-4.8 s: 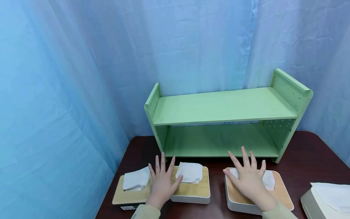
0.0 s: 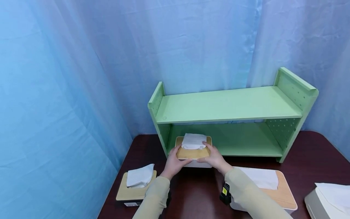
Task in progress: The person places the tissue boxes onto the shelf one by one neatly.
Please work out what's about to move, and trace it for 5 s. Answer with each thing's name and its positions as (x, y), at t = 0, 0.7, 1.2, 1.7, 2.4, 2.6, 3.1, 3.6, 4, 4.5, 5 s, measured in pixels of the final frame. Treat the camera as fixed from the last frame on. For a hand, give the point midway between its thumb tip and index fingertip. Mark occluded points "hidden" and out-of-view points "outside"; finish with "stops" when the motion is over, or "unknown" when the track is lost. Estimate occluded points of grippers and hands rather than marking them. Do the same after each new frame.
small white tissue box with wooden lid: (194, 151) (192, 146) (192, 146) (192, 145) (192, 142) (191, 141) (191, 138) stops
left hand: (189, 151) (188, 145) (189, 156) (194, 164) (193, 158) (193, 157) (192, 153) unknown
right hand: (203, 151) (202, 146) (205, 158) (206, 165) (205, 161) (205, 159) unknown

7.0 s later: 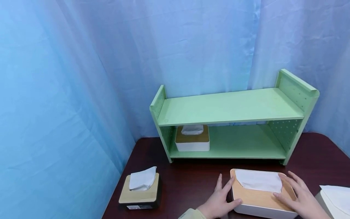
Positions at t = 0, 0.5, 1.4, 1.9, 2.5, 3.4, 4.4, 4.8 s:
large white tissue box with wooden lid: (265, 192) (264, 192) (264, 192) (261, 194) (251, 189) (242, 169) (241, 162) (241, 160)
left hand: (240, 186) (241, 188) (240, 191) (238, 193) (231, 191) (226, 172) (227, 163) (226, 160)
right hand: (278, 180) (277, 188) (278, 190) (275, 192) (266, 188) (258, 170) (257, 161) (257, 158)

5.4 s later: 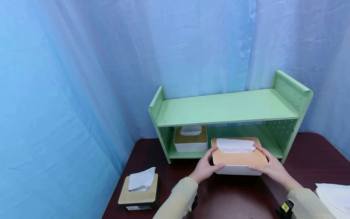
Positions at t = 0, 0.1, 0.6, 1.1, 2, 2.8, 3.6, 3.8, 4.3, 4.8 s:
large white tissue box with wooden lid: (238, 155) (238, 153) (238, 148) (238, 146) (237, 145) (237, 143) (237, 138) stops
left hand: (224, 155) (223, 153) (223, 146) (222, 144) (225, 158) (230, 161) unknown
right hand: (253, 153) (253, 151) (253, 145) (252, 143) (260, 154) (253, 158) (252, 151) (251, 150) (250, 149) (250, 153)

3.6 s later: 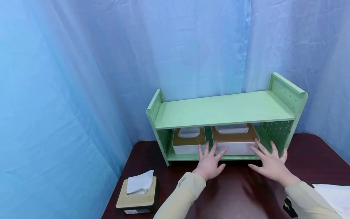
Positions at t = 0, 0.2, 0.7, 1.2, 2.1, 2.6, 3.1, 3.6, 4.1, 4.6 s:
right hand: (249, 152) (249, 151) (248, 150) (248, 154) (248, 171) (247, 178) (243, 181) (241, 184) (239, 181) (221, 175)

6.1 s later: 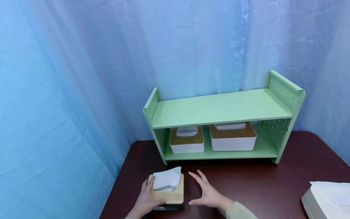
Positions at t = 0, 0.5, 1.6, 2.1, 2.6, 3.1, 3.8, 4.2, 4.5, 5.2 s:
black tissue box with wooden lid: (166, 191) (180, 191) (198, 192) (208, 192) (210, 193) (210, 194) (211, 187) (208, 168) (202, 148) (193, 132)
left hand: (163, 187) (176, 186) (191, 189) (200, 192) (202, 194) (202, 193) (203, 189) (199, 172) (192, 156) (183, 139)
right hand: (191, 185) (190, 189) (209, 192) (218, 193) (220, 195) (221, 196) (221, 191) (220, 171) (215, 152) (206, 137)

